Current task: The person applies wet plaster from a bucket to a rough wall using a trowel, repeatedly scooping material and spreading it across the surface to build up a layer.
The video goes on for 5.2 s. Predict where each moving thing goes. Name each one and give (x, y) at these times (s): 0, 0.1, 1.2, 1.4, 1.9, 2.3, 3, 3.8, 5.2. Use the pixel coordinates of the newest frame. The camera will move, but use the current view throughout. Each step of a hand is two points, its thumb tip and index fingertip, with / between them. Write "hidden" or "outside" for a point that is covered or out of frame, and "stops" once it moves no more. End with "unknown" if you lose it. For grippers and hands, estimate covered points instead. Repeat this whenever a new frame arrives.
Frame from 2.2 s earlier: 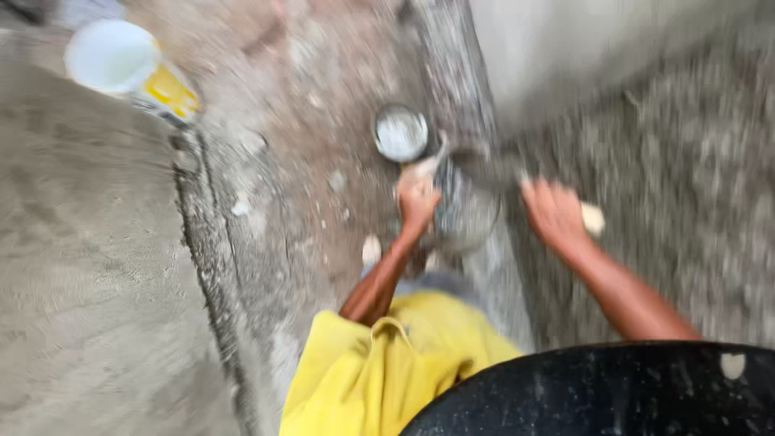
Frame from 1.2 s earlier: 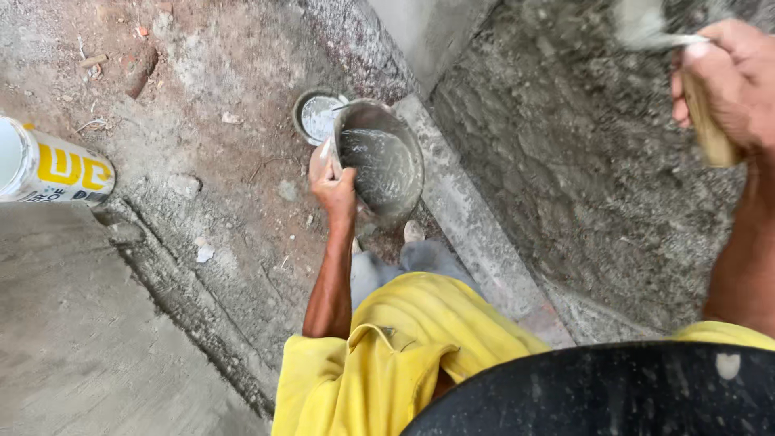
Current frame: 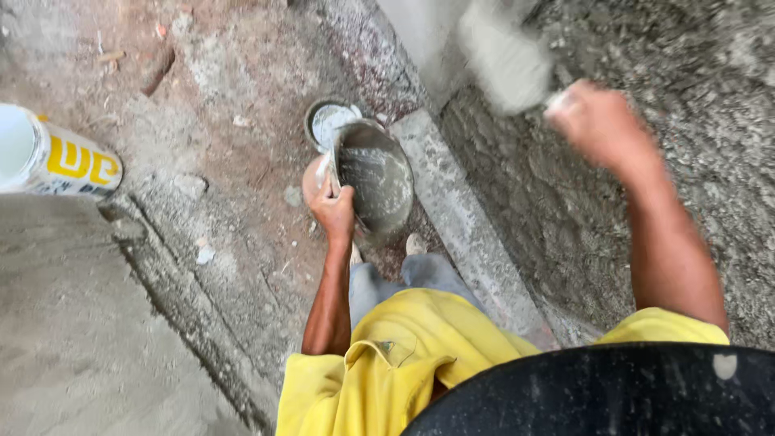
pink plaster-coated bucket: (366, 177) (377, 181) (389, 200) (426, 242) (413, 288) (390, 259) (458, 294) (462, 295) (514, 336)
wooden-handled steel trowel: (527, 75) (468, 143) (650, 91) (470, 229) (445, 294) outside (471, 318) (501, 290) (510, 361)
left hand: (345, 186)/(332, 163) (355, 188)/(343, 164) (362, 209)/(354, 190) (398, 242)/(392, 219) (378, 294)/(371, 268) (366, 271)/(352, 245) (424, 298)/(420, 281) (443, 292)/(438, 266) (486, 334)/(480, 312)
right hand: (553, 117)/(560, 117) (493, 161)/(500, 157) (672, 131)/(672, 124) (483, 244)/(482, 238) (474, 316)/(475, 311) outside/(756, 173) (496, 333)/(501, 319) (514, 303)/(514, 295) (528, 371)/(530, 358)

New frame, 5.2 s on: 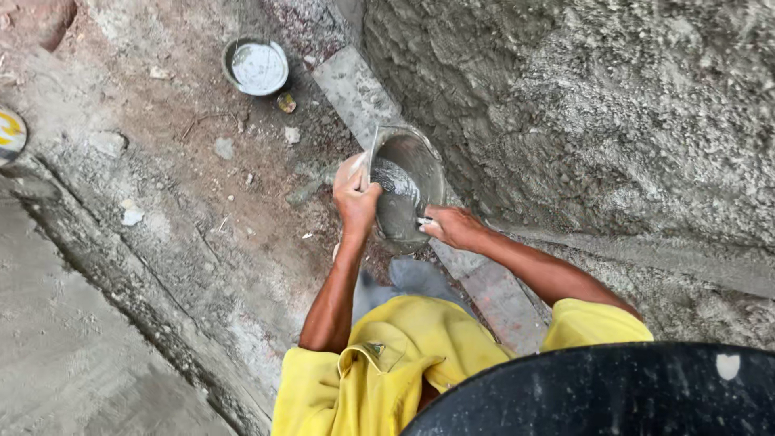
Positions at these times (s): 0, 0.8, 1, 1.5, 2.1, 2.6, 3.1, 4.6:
pink plaster-coated bucket: (402, 182) (371, 174) (389, 194) (392, 219) (419, 233) (419, 224) (415, 228) (459, 286)
wooden-handled steel trowel: (409, 220) (464, 159) (420, 219) (508, 240) (442, 212) (434, 246) (537, 249) (675, 268)
left hand: (372, 182)/(363, 159) (352, 178)/(339, 151) (379, 195)/(371, 168) (361, 223)/(349, 196) (390, 229)/(387, 205) (411, 225)/(401, 201) (385, 237)/(373, 212) (435, 292)/(425, 271)
right hand: (426, 226)/(431, 217) (484, 179)/(489, 173) (431, 224)/(435, 213) (503, 226)/(494, 232) (456, 237)/(451, 228) (445, 263)/(446, 250) (535, 243)/(525, 240) (712, 292)/(717, 290)

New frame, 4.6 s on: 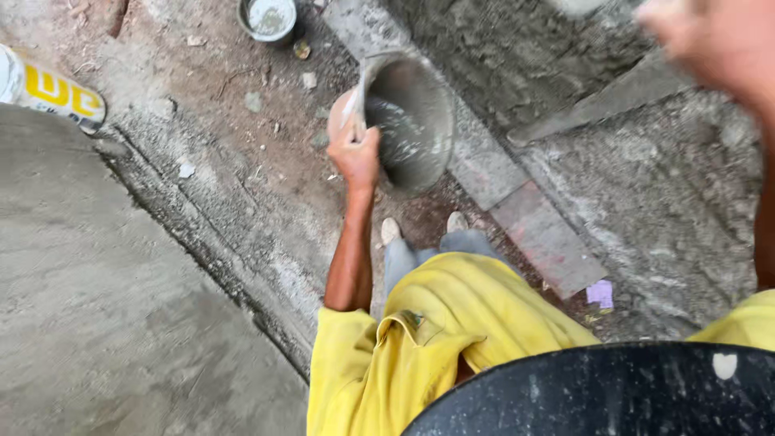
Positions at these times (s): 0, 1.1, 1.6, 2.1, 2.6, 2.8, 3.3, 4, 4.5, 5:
pink plaster-coated bucket: (397, 121) (431, 146) (407, 141) (422, 140) (423, 157) (449, 165) (431, 185) (482, 136) (430, 136) (468, 140)
wooden-handled steel trowel: (605, 10) (452, 184) (737, 12) (445, 162) (474, 158) (459, 201) (645, 90) (502, 170) (548, 150) (534, 130)
left hand: (370, 127)/(358, 106) (406, 156)/(399, 142) (384, 148)/(370, 123) (392, 136)/(387, 103) (424, 168)/(412, 142) (430, 179)/(416, 156) (410, 185)/(396, 163) (476, 151)/(468, 129) (402, 137)/(393, 120) (449, 144)/(433, 123)
right hand: (653, 25)/(663, 23) (476, 195)/(481, 184) (741, 12)/(729, 27) (461, 185)/(447, 165) (481, 178)/(480, 163) (477, 218)/(482, 203) (648, 118)/(645, 118) (512, 183)/(517, 176) (574, 158)/(568, 161) (573, 149)/(574, 143)

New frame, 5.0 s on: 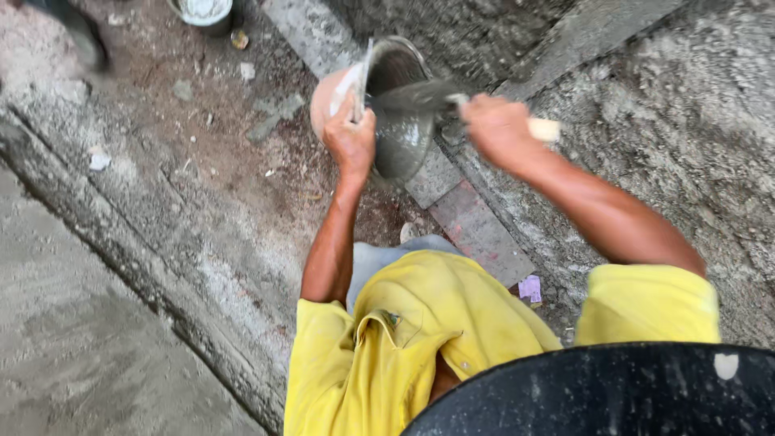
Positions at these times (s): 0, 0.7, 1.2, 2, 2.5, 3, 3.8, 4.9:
pink plaster-coated bucket: (381, 109) (389, 126) (284, 173) (329, 154) (362, 120) (340, 135) (307, 169) (377, 147)
wooden-handled steel trowel: (442, 99) (404, 163) (534, 45) (560, 28) (388, 157) (401, 116) (507, 91) (381, 176)
left hand: (363, 111)/(346, 89) (364, 137)/(360, 129) (263, 186)/(246, 171) (307, 157)/(293, 142) (332, 128)/(323, 108) (345, 145)/(338, 134) (284, 171)/(270, 156) (350, 154)/(340, 143)
right hand: (477, 118)/(478, 112) (423, 180)/(428, 173) (542, 77)/(539, 83) (555, 105)/(569, 98) (409, 161)/(402, 153) (409, 141)/(406, 130) (515, 115)/(511, 115) (395, 192)/(399, 186)

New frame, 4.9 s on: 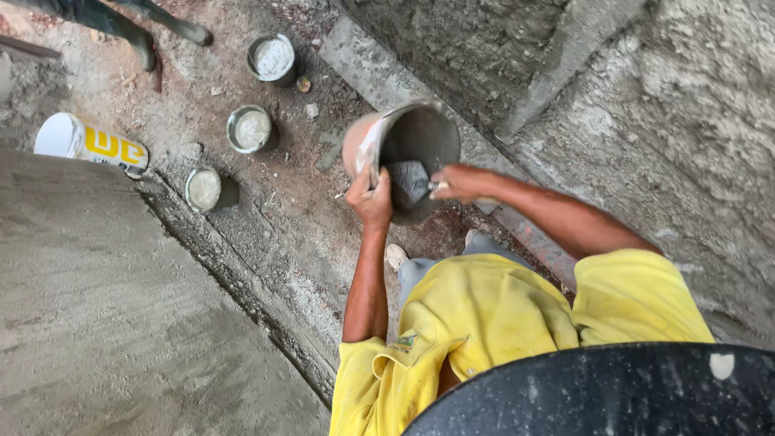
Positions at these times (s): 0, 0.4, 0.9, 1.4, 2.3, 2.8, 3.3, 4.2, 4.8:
pink plaster-coated bucket: (406, 157) (340, 187) (322, 207) (332, 181) (210, 138) (253, 111) (171, 115) (214, 62) (234, 38)
wooden-handled steel trowel: (419, 183) (447, 142) (536, 104) outside (346, 153) (401, 100) hidden hidden hidden
dark bucket with pale blue rim: (272, 58) (272, 58) (272, 58) (272, 58) (272, 58) (272, 58) (272, 58) (271, 56) (291, 80)
left hand: (381, 167)/(371, 159) (309, 205)/(302, 198) (299, 228)/(285, 217) (322, 196)/(315, 200) (288, 156)/(275, 142) (245, 130)/(244, 128) (174, 142)/(172, 144) (273, 63)/(264, 59) (296, 79)/(295, 83)
right hand: (434, 197)/(439, 191) (468, 148)/(461, 154) (539, 115)/(546, 118) (591, 53)/(600, 47) (345, 162)/(350, 150) (389, 87)/(389, 93) unknown

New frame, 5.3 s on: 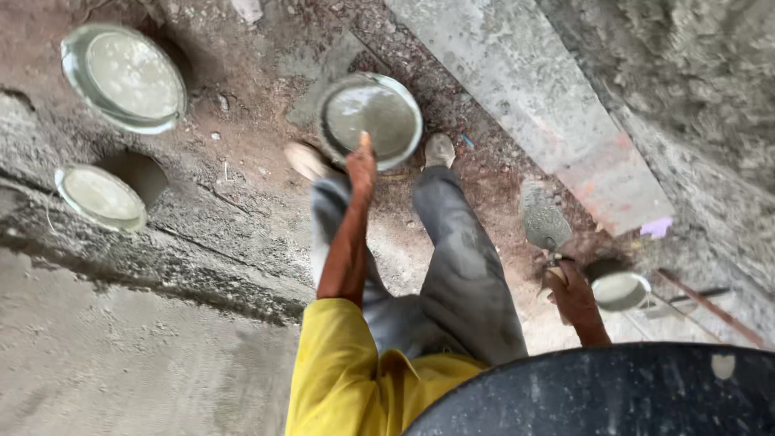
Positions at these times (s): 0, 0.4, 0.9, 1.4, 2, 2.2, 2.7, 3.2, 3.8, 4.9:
wooden-handled steel trowel: (547, 236) (446, 140) (407, 139) (420, 120) (366, 157) (398, 105) (402, 102) (404, 128) (429, 181) (421, 149)
dark bucket with pale blue rim: (369, 121) (396, 133) (388, 134) (394, 128) (394, 128) (394, 128) (398, 130) (390, 132) (389, 139) (389, 139)
left hand: (364, 131)/(374, 155) (409, 162)/(413, 171) (391, 161)/(395, 167) (442, 169)/(423, 157) (448, 169)/(427, 157) (398, 164)/(375, 174) (395, 165)/(384, 165) (382, 169)/(370, 166) (356, 209)/(353, 205) (430, 259)/(414, 252)
right hand: (547, 272)/(551, 263) (465, 167)/(466, 157) (433, 160)/(428, 153) (419, 122)/(424, 127) (389, 159)/(387, 151) (427, 139)/(429, 132) (414, 114)/(416, 106) (419, 155)/(420, 146) (450, 213)/(453, 196) (459, 168)/(459, 156)

